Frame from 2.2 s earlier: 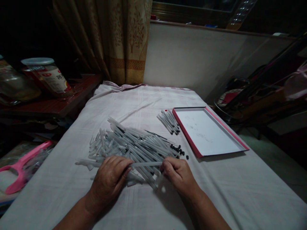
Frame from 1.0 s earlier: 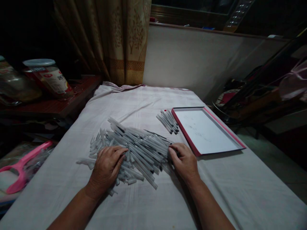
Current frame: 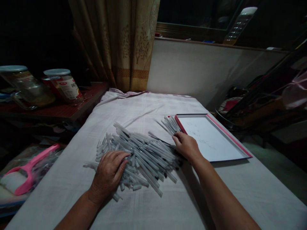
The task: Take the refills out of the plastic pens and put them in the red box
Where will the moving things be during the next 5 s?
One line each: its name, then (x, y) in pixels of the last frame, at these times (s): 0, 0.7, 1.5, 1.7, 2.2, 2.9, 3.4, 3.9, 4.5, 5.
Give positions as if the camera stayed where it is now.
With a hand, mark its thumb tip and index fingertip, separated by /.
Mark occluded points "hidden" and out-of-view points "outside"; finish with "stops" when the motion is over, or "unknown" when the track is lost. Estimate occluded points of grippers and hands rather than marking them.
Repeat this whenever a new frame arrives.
translucent plastic pen: (164, 128) (147, 164) (146, 165) (147, 165) (148, 166) (147, 167) (146, 168) (146, 163) (139, 157) (138, 156)
left hand: (125, 161)/(129, 155) (130, 167)/(132, 164) (130, 168)/(134, 164) (132, 169)/(135, 166) (132, 172)/(133, 172) (133, 172)/(132, 174) (131, 172)/(127, 182) (132, 170)/(133, 165) (125, 162)/(125, 160) (123, 161)/(124, 159)
right hand: (173, 138)/(172, 139) (163, 161)/(165, 169) (163, 162)/(163, 169) (164, 161)/(163, 166) (166, 161)/(162, 161) (164, 163)/(163, 162) (166, 164)/(164, 165) (166, 159)/(163, 159) (175, 142)/(173, 142) (176, 142)/(173, 144)

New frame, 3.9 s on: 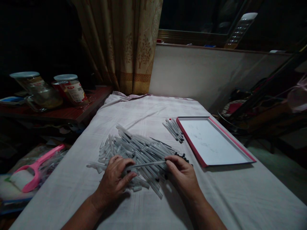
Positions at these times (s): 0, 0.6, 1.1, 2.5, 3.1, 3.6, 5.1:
translucent plastic pen: (147, 164) (140, 158) (139, 158) (123, 144) (125, 145) (136, 152) hidden
thin black pen refill: (160, 142) (160, 142) (160, 142) (136, 126) (148, 136) stops
left hand: (133, 171)/(134, 166) (127, 162)/(127, 161) (125, 162)/(126, 160) (111, 152)/(114, 147) (113, 153)/(116, 148) (122, 160)/(126, 154) (122, 158)/(127, 151)
right hand: (167, 161)/(164, 161) (176, 144)/(175, 145) (177, 144)/(174, 147) (141, 128)/(142, 129) (155, 135)/(154, 136) (146, 146)/(152, 157) (176, 137)/(176, 140)

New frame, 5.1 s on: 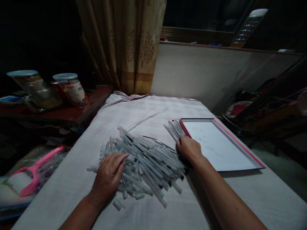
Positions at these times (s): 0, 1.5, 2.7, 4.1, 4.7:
translucent plastic pen: (172, 133) (148, 171) (149, 170) (145, 164) (137, 156)
left hand: (123, 163)/(128, 155) (132, 174)/(134, 172) (132, 175)/(134, 173) (127, 169)/(129, 164) (123, 164)/(124, 160)
right hand: (180, 140)/(179, 143) (167, 170)/(165, 171) (168, 169)/(165, 169) (165, 164)/(165, 169) (175, 146)/(172, 148)

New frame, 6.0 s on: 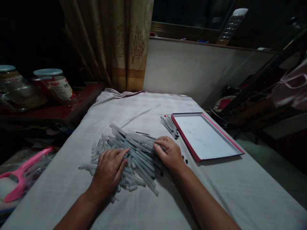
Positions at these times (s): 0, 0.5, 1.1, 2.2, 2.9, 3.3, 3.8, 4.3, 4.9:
translucent plastic pen: hidden hidden (156, 138) (142, 164) (142, 164) (143, 163) (141, 162) (136, 158) (138, 160)
left hand: (125, 160)/(129, 151) (117, 159)/(121, 152) (119, 161)/(123, 151) (126, 168)/(127, 166) (127, 169)/(127, 166) (127, 169)/(128, 166) (125, 168)/(126, 167) (123, 164)/(124, 160) (123, 165)/(126, 161)
right hand: (156, 144)/(153, 146) (170, 137)/(167, 136) (169, 143)/(167, 143) (160, 160)/(159, 168) (160, 160)/(158, 166) (160, 160)/(157, 162) (163, 159)/(160, 159) (160, 137)/(159, 137) (156, 156)/(153, 160)

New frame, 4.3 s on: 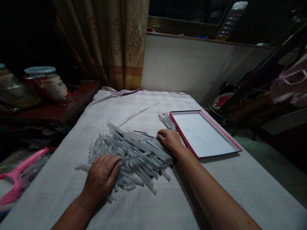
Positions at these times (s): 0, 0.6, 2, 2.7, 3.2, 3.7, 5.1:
translucent plastic pen: hidden hidden hidden hidden (164, 122) (157, 126) (139, 163)
left hand: (120, 164)/(122, 160) (120, 165)/(123, 161) (123, 165)/(126, 160) (122, 160)/(126, 151) (119, 161)/(124, 153) (119, 162)/(124, 153) (121, 167)/(123, 165)
right hand: (158, 135)/(157, 136) (153, 155)/(150, 159) (150, 153)/(156, 169) (149, 152)/(149, 153) (171, 130)/(171, 127) (169, 131)/(168, 133) (157, 162)/(153, 163)

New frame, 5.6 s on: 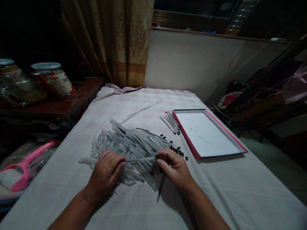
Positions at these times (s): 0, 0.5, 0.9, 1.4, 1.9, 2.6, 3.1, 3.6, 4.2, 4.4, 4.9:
translucent plastic pen: (140, 160) (140, 160) (142, 158) (136, 155) (133, 151) (129, 149) (134, 152) (142, 157) (126, 145) (130, 147) (141, 159)
thin black pen refill: (161, 188) (168, 193) (168, 193) (168, 193) (168, 193) (166, 183) (161, 137) hidden hidden hidden hidden
left hand: (123, 163)/(125, 161) (124, 163)/(126, 161) (122, 161)/(124, 160) (121, 160)/(123, 157) (118, 157)/(119, 155) (117, 154)/(117, 152) (120, 158)/(120, 153) (124, 162)/(126, 159) (112, 155)/(114, 151) (116, 156)/(118, 150) (126, 164)/(129, 159)
right hand: (159, 160)/(155, 158) (158, 158)/(156, 158) (164, 155)/(161, 154) (169, 137)/(167, 137) (178, 156)/(176, 158) (178, 173)/(177, 176) (172, 139)/(170, 141) (163, 147)/(160, 158) (179, 137)/(176, 142) (174, 140)/(171, 142) (155, 150)/(158, 165)

